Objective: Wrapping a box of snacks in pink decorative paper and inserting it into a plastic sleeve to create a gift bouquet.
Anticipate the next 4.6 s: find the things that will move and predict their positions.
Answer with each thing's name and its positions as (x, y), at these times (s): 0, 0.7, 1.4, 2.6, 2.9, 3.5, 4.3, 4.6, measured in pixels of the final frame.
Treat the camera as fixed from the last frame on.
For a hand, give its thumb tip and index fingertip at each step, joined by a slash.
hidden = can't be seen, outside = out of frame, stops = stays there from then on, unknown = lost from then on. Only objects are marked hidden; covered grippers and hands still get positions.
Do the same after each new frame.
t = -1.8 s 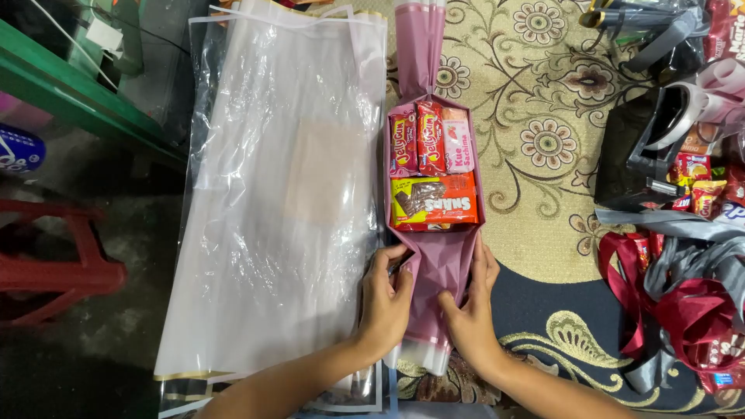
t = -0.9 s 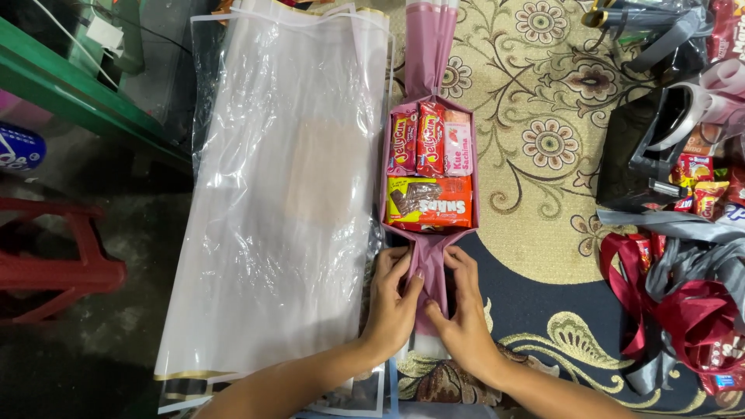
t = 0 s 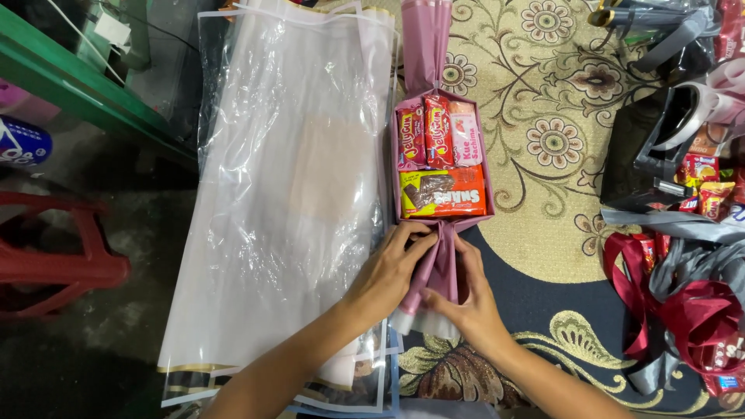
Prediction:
left hand: (426, 277)/(435, 234) (391, 226)/(426, 211) (365, 224)/(366, 181) (448, 209)/(458, 209) (447, 214)/(445, 215) (452, 210)/(456, 203) (436, 207)/(432, 221) (447, 225)/(448, 222)
right hand: (425, 295)/(446, 233) (433, 291)/(451, 229) (432, 302)/(441, 240) (472, 270)/(472, 223) (459, 333)/(438, 297) (454, 310)/(441, 307) (453, 339)/(428, 333) (448, 259)/(459, 236)

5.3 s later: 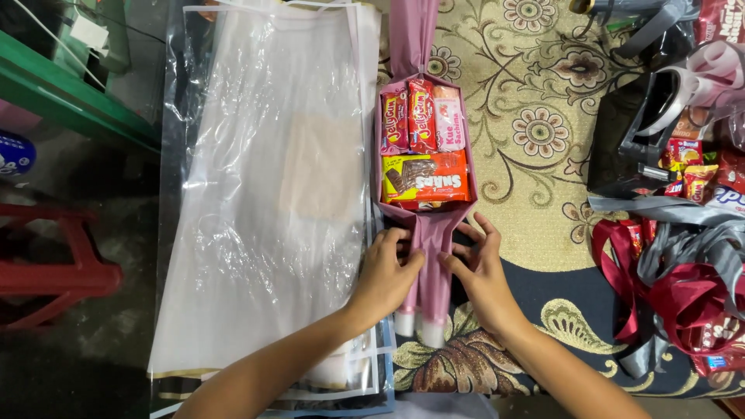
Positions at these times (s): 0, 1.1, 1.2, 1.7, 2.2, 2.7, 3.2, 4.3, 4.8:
snack box wrapped in pink paper: (424, 154) (423, 156) (423, 157) (425, 155) (429, 159) (421, 167) (423, 169) (426, 160) (427, 161)
left hand: (421, 253)/(412, 241) (415, 240)/(424, 239) (413, 238)/(423, 239) (416, 240)/(424, 241) (435, 244)/(439, 240) (422, 253)/(428, 258) (425, 251)/(433, 251) (427, 274)/(414, 228) (422, 260)/(414, 258)
right hand: (435, 253)/(471, 215) (444, 235)/(435, 251) (442, 235)/(430, 251) (450, 239)/(434, 240) (442, 255)/(433, 273) (445, 256)/(461, 262) (439, 235)/(421, 227) (457, 226)/(458, 216) (445, 267)/(450, 246)

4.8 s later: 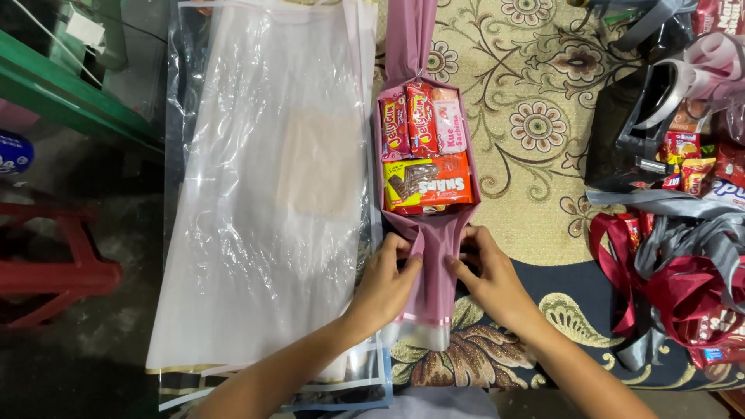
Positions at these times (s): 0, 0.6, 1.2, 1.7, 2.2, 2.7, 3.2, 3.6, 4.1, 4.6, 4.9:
left hand: (420, 255)/(412, 253) (409, 265)/(407, 245) (425, 279)/(379, 231) (415, 290)/(389, 236) (397, 246)/(399, 242) (417, 238)/(427, 247) (422, 240)/(427, 248) (422, 231)/(433, 237) (421, 233)/(427, 245) (433, 224)/(435, 240) (426, 218)/(427, 234)
right hand: (443, 261)/(448, 241) (473, 232)/(448, 245) (485, 236)/(490, 223) (452, 274)/(466, 231) (493, 242)/(457, 244) (471, 231)/(457, 252) (454, 235)/(432, 246) (457, 220)/(435, 234) (448, 227)/(427, 250) (445, 228)/(419, 264) (440, 229)/(421, 262)

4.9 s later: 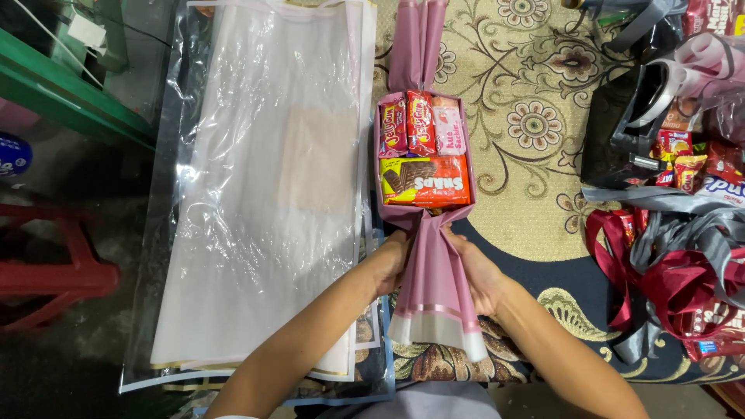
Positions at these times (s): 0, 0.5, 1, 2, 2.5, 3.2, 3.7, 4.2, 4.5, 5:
snack box wrapped in pink paper: (424, 156) (424, 152) (422, 148) (419, 145) (419, 145) (419, 142) (418, 137) (422, 138) (422, 148) (423, 147)
left hand: (425, 213)/(425, 229) (430, 217)/(429, 231) (430, 219)/(426, 232) (426, 210)/(435, 216) (426, 206)/(437, 226) (423, 215)/(433, 217) (420, 212)/(424, 221) (433, 208)/(421, 247) (442, 236)/(421, 214) (430, 231)/(422, 219)
right hand: (438, 223)/(420, 255) (454, 248)/(415, 262) (436, 310)/(421, 312) (413, 357)/(427, 393) (452, 223)/(448, 212) (429, 199)/(420, 205) (426, 195)/(430, 196) (438, 197)/(442, 200) (433, 213)/(428, 206) (433, 220)/(429, 216)

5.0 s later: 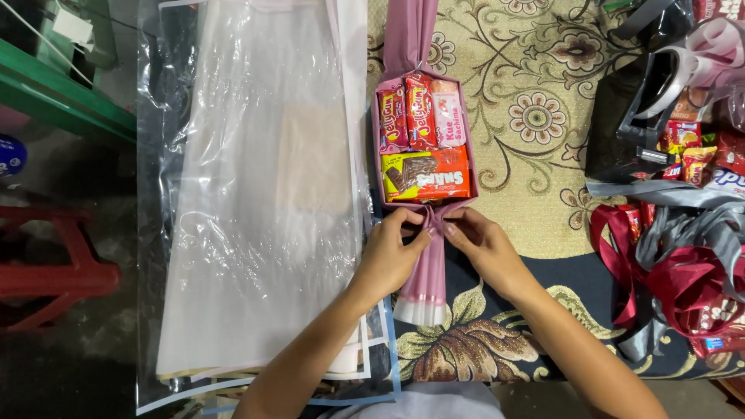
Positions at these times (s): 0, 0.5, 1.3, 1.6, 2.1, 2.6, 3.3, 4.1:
left hand: (432, 235)/(424, 222) (424, 231)/(416, 218) (425, 229)/(409, 215) (433, 237)/(407, 220) (429, 256)/(393, 220) (423, 264)/(408, 231) (406, 213)/(411, 219) (426, 224)/(440, 229)
right hand: (436, 224)/(431, 219) (439, 231)/(448, 203) (458, 250)/(437, 221) (445, 253)/(437, 231) (449, 256)/(471, 218) (456, 264)/(471, 211) (480, 204)/(446, 215) (458, 234)/(441, 234)

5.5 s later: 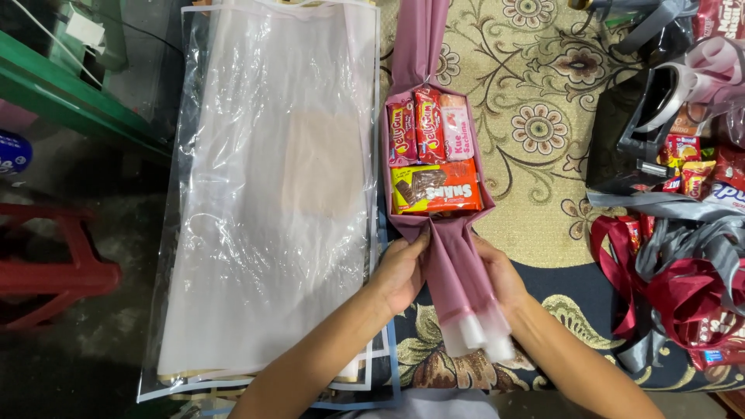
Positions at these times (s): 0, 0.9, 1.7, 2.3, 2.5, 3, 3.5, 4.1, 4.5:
left hand: (424, 237)/(434, 235) (440, 231)/(446, 230) (444, 233)/(444, 232) (442, 230)/(447, 243) (440, 212)/(449, 226) (435, 221)/(448, 222) stops
right hand: (456, 242)/(445, 240) (456, 238)/(452, 254) (447, 241)/(456, 268) (446, 237)/(458, 278) (463, 238)/(468, 266) (435, 311)/(466, 307) (448, 277)/(463, 279) (448, 289)/(456, 300) (445, 275)/(463, 286)

